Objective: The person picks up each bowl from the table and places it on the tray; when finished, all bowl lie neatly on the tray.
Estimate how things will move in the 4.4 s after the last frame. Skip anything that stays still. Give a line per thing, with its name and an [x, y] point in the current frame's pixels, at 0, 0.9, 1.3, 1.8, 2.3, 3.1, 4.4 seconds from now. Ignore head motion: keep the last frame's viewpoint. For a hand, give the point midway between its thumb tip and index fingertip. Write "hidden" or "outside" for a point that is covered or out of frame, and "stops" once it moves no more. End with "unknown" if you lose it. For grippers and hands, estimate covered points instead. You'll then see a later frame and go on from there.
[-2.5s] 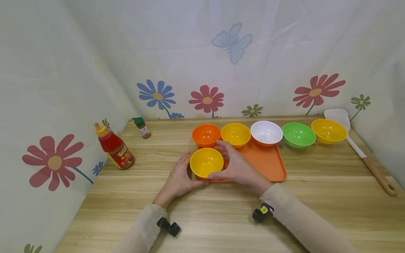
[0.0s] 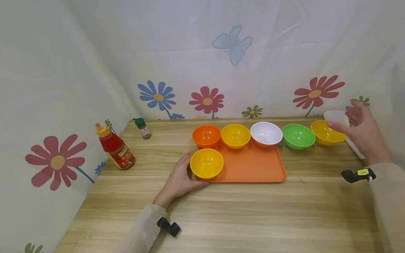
yellow plastic bowl: [327, 133] [328, 133] [328, 132] [329, 131] [330, 126] [308, 115] [256, 138]
right hand: [333, 110] [329, 131] [326, 133] [327, 131] [327, 126] [305, 115] [254, 139]

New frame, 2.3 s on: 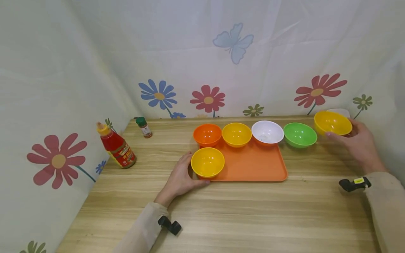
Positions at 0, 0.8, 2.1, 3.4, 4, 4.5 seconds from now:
yellow plastic bowl: [332, 124] [310, 114] [258, 137] [243, 163] stops
right hand: [329, 125] [307, 114] [255, 138] [242, 162] [252, 150] [281, 127]

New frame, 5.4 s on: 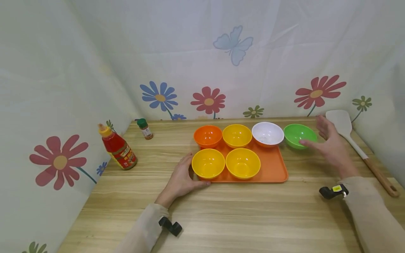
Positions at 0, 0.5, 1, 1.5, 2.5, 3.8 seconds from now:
green plastic bowl: [300, 136] [300, 136] [301, 136] [303, 127] [290, 144] [277, 162]
right hand: [304, 127] [297, 135] [297, 135] [300, 127] [286, 146] [275, 162]

